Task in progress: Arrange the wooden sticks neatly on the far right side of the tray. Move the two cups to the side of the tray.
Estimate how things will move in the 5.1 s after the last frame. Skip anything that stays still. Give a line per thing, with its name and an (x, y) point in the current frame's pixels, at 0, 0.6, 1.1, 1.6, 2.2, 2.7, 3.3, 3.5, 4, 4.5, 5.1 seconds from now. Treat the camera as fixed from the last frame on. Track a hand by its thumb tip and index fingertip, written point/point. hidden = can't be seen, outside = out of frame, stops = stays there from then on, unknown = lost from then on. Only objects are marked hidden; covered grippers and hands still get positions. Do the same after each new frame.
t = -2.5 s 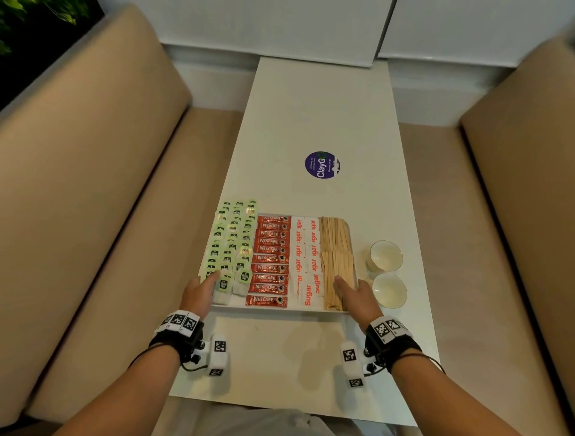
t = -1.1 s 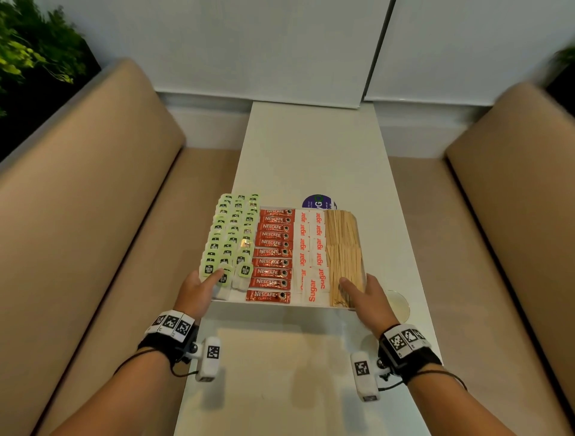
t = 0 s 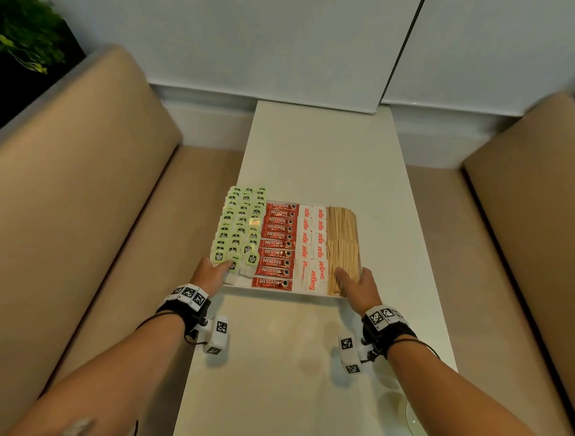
white paper cup: (418, 365) (418, 365) (418, 365) (418, 365) (418, 365) (418, 365) (418, 365) (418, 365) (418, 365) (418, 354) (366, 353)
left hand: (232, 259)/(225, 263) (237, 266)/(216, 264) (237, 277)/(219, 263) (233, 288)/(226, 261) (234, 280)/(222, 266) (234, 280)/(228, 270) (237, 272)/(214, 260) (243, 273)/(231, 264) (339, 341)/(337, 330) (411, 388)/(398, 332) (381, 382)/(361, 334)
right hand: (338, 270)/(342, 268) (335, 269)/(344, 276) (332, 284)/(347, 282) (327, 299)/(345, 270) (329, 292)/(346, 268) (328, 292)/(346, 271) (346, 273)/(360, 262) (368, 280)/(373, 265) (426, 354)/(422, 342) (439, 339)/(429, 341) (430, 435)/(407, 379)

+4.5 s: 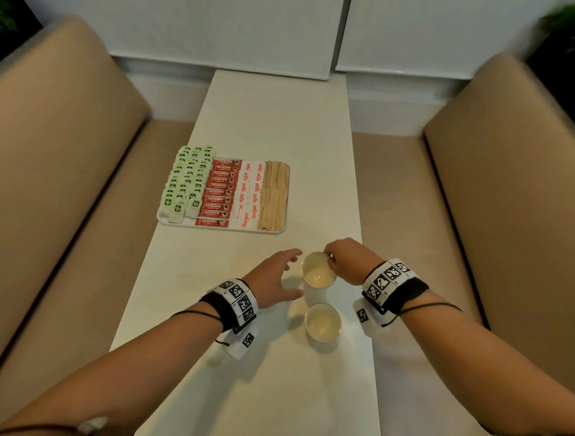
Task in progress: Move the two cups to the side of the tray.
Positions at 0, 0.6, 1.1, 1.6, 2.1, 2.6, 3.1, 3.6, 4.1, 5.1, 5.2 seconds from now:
white paper cup: (318, 271) (274, 271) (248, 247) (249, 213) (267, 196) (301, 195) (303, 200) (304, 192) (304, 167) stops
white paper cup: (323, 323) (320, 322) (300, 283) (278, 245) stops
left hand: (303, 293)/(301, 253) (283, 292)/(272, 258) (258, 264)/(247, 235) (257, 230)/(246, 202) (269, 213)/(270, 183) (289, 203)/(301, 187) (292, 205)/(298, 189) (293, 198)/(298, 190) (290, 180)/(295, 164) (279, 189)/(284, 175) (276, 201)/(281, 186)
right hand: (334, 257)/(330, 261) (316, 328)/(309, 292) (304, 303)/(294, 261) (277, 261)/(275, 228) (275, 216)/(279, 190) (305, 209)/(305, 191) (309, 213)/(307, 196) (307, 205)/(313, 185) (310, 177)/(311, 164) (315, 192)/(318, 184) (313, 200)/(312, 194)

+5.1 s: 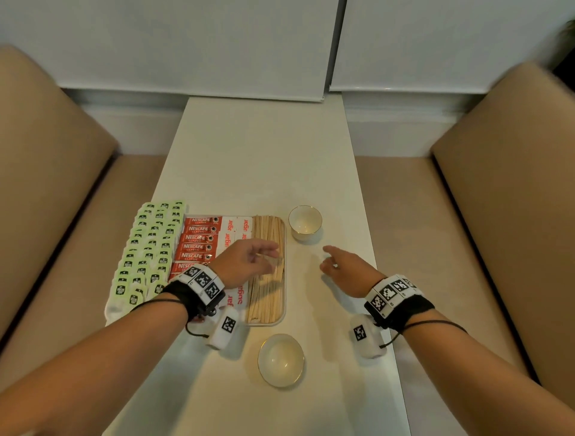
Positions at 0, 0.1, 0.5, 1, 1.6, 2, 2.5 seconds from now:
white paper cup: (281, 360) (281, 360) (281, 361) (286, 342) (308, 260) (306, 259) (306, 254)
left hand: (272, 269)/(277, 245) (268, 290)/(274, 263) (265, 375)/(270, 317) (280, 372)/(283, 325) (301, 272)/(306, 248) (300, 271)/(306, 248) (299, 265)/(305, 241)
right hand: (321, 264)/(323, 248) (319, 280)/(317, 266) (296, 371)/(292, 326) (290, 370)/(293, 316) (308, 280)/(314, 255) (307, 278)/(312, 252) (306, 272)/(312, 247)

